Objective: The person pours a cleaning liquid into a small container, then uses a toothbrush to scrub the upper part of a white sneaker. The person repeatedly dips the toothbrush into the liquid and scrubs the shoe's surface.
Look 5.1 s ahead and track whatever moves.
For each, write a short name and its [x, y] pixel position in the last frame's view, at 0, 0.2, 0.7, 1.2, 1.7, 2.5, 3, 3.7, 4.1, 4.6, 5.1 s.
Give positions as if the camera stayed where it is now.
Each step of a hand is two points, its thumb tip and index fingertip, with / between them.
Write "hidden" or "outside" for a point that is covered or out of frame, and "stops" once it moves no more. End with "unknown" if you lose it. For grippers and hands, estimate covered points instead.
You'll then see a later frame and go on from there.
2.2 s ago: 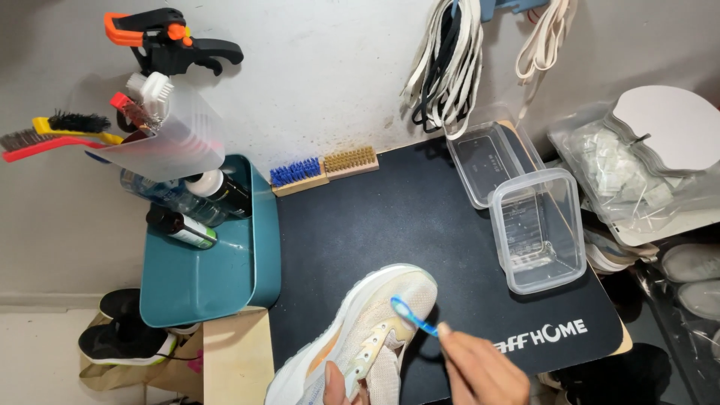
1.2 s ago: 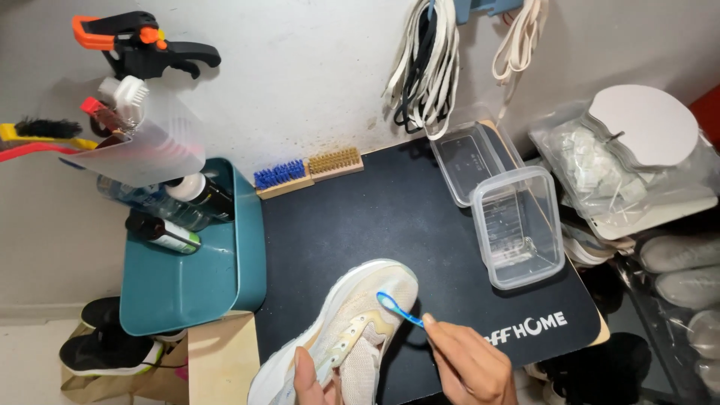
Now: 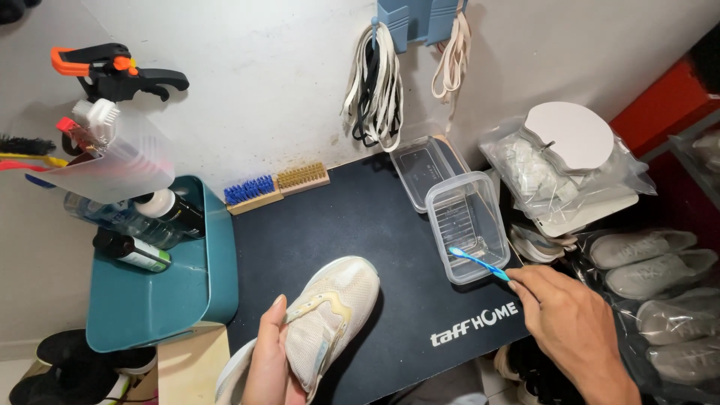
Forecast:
blue toothbrush: [492, 269] [495, 262] [458, 275] [391, 308] [400, 297] [374, 310] [394, 296] [402, 290] [399, 293] [370, 308] [375, 303]
right hand: [539, 279]/[535, 267] [546, 263]/[541, 250] [495, 300]/[490, 288] [425, 317]/[418, 306] [417, 317]/[410, 305] [411, 312]/[404, 300] [411, 316]/[403, 303] [405, 318]/[398, 306] [405, 310]/[398, 299] [399, 318]/[392, 306] [408, 306]/[400, 294]

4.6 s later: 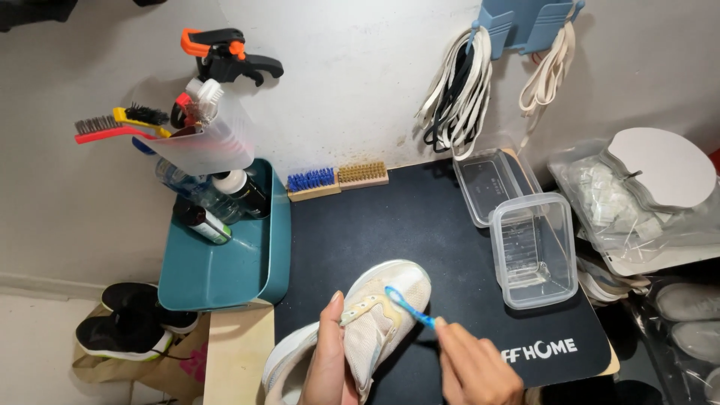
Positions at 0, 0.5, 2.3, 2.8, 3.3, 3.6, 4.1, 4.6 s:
blue toothbrush: [422, 317] [428, 312] [458, 331] [467, 322] [444, 327] [426, 330] [448, 310] [458, 301]
right hand: [451, 333]/[446, 320] [462, 322]/[457, 309] [481, 353]/[477, 334] [484, 338]/[484, 329] [465, 345]/[463, 332] [456, 353]/[449, 340] [468, 328]/[457, 312] [480, 316]/[469, 303]

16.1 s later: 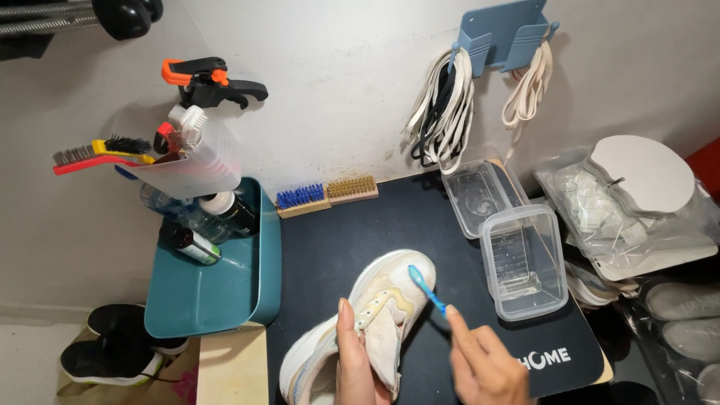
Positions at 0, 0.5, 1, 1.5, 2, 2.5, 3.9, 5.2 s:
white sneaker: hidden hidden [361, 326] [375, 319] [370, 318] [370, 315] [369, 319] [367, 322]
blue toothbrush: [439, 305] [424, 329] [431, 320] [552, 324] [541, 325] [447, 336] [453, 331] [443, 341]
right hand: [454, 340]/[441, 316] [453, 346]/[439, 321] [461, 342]/[448, 316] [565, 351]/[552, 331] [559, 346]/[548, 322] [475, 358]/[464, 335] [489, 352]/[473, 332] [474, 365]/[460, 338]

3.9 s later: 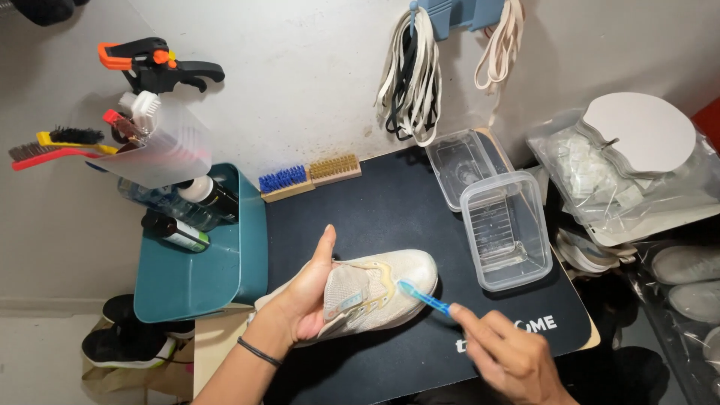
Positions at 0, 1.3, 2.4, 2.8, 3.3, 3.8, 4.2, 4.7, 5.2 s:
blue toothbrush: [439, 305] [427, 315] [456, 293] [450, 301] [459, 290] [453, 289] [459, 285] [448, 293] [433, 296]
right hand: [475, 324]/[457, 305] [460, 337]/[444, 311] [478, 331]/[462, 306] [481, 328]/[463, 303] [481, 326]/[463, 300] [478, 325]/[461, 300] [478, 317]/[462, 291] [466, 328]/[452, 302] [461, 326]/[445, 301]

